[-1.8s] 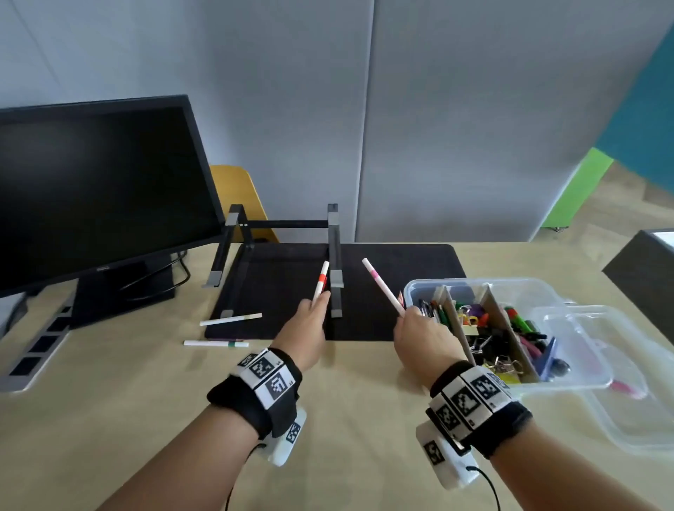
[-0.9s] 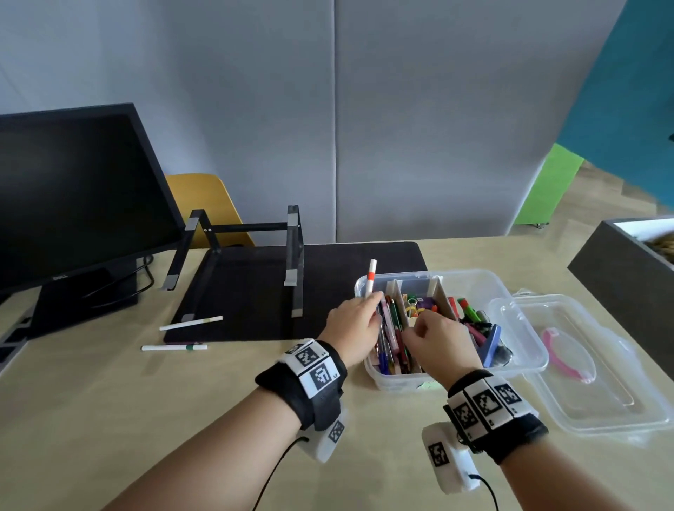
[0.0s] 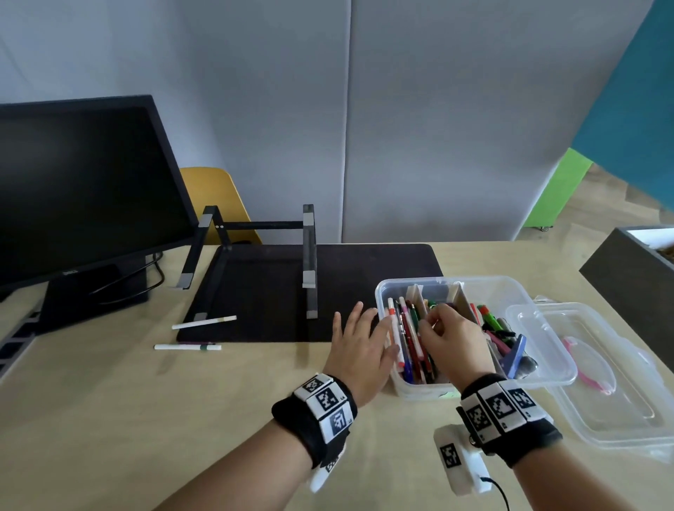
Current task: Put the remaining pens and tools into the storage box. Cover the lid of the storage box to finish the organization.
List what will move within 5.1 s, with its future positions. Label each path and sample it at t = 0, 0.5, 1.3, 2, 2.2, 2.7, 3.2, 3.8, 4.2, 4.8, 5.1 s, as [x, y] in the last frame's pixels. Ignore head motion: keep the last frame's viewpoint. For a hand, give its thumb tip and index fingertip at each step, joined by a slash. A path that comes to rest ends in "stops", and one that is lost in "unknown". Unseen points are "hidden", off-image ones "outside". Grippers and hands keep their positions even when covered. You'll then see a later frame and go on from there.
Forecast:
white marker with yellow band: [204, 322] [204, 322] [196, 321] [216, 326] [227, 316] [299, 281] [412, 305] hidden hidden hidden hidden
white marker with green band: [187, 347] [187, 347] [202, 353] [210, 346] [217, 338] [278, 314] [355, 284] hidden hidden hidden hidden
clear plastic lid with pink handle: [600, 372] [600, 372] [600, 372] [600, 372] [600, 372] [600, 372] [600, 372] [600, 372] [600, 372] [585, 369] [588, 351]
left hand: [394, 341]/[388, 315] [247, 343]/[255, 326] [192, 346]/[198, 340] [201, 347]/[198, 348] [210, 336]/[207, 337] [269, 319]/[287, 289] [357, 304]/[368, 287] [410, 312]/[412, 307] [414, 318]/[408, 298] [406, 314]/[379, 285] [407, 314]/[376, 284]
right hand: [423, 320]/[428, 331] [296, 320]/[297, 322] [234, 331]/[221, 316] [248, 331]/[245, 327] [253, 327]/[256, 324] [316, 319]/[305, 295] [416, 338]/[407, 318] [488, 315]/[485, 312] [570, 324]/[559, 313] [550, 396]/[561, 390] [578, 377]/[589, 358]

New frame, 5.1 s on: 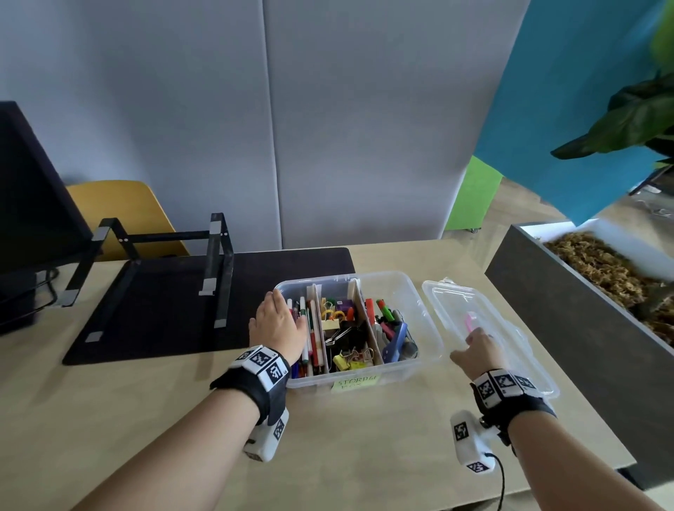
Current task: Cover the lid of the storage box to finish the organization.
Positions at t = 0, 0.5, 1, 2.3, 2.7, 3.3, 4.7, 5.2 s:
clear plastic lid with pink handle: [488, 335] [413, 228] [337, 242] [358, 304] [358, 314] [357, 317] [357, 321] [361, 326]
left hand: [302, 312]/[274, 286] [283, 280]/[272, 258] [262, 262]/[234, 223] [279, 302]/[275, 302] [283, 315]/[270, 328] [280, 311]/[277, 320] [279, 308]/[266, 305] [276, 304]/[270, 315]
right hand: [458, 357]/[469, 339] [456, 281]/[445, 260] [395, 266]/[381, 247] [432, 297]/[422, 282] [431, 309]/[420, 291] [431, 312]/[419, 291] [362, 388]/[343, 321] [341, 318]/[341, 273]

